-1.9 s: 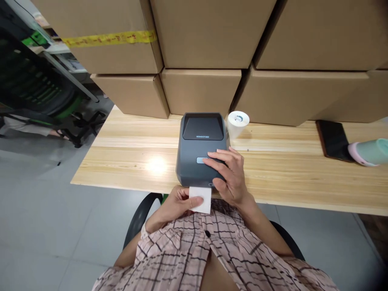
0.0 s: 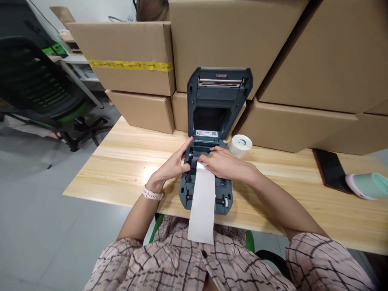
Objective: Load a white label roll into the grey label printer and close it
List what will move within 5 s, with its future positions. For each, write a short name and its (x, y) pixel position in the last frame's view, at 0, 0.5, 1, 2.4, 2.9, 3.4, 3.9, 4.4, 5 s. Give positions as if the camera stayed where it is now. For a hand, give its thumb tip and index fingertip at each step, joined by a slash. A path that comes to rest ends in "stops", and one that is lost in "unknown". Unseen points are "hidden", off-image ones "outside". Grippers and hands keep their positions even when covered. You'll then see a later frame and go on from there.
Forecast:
small white paper roll: (204, 166) (244, 157) (245, 166) hidden hidden (255, 160) stops
large white label roll: (241, 146) (241, 146) (241, 146) hidden (205, 165) (204, 162) (206, 161) stops
left hand: (190, 168)/(194, 137) (192, 168)/(194, 138) (190, 167)/(195, 139) (192, 168)/(195, 139) (192, 168)/(195, 139) (193, 167)/(195, 140) (195, 167)/(197, 142) (201, 171)/(195, 140) (211, 205)/(221, 184)
right hand: (208, 165)/(203, 166) (241, 168)/(231, 146) (241, 171)/(239, 162) unknown

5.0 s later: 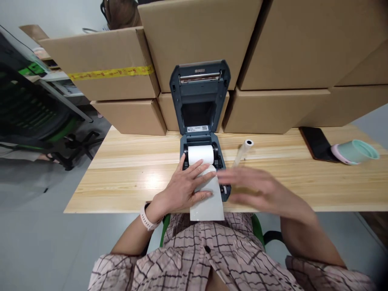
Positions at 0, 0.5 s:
left hand: (211, 195)/(218, 174) (214, 241)/(227, 217)

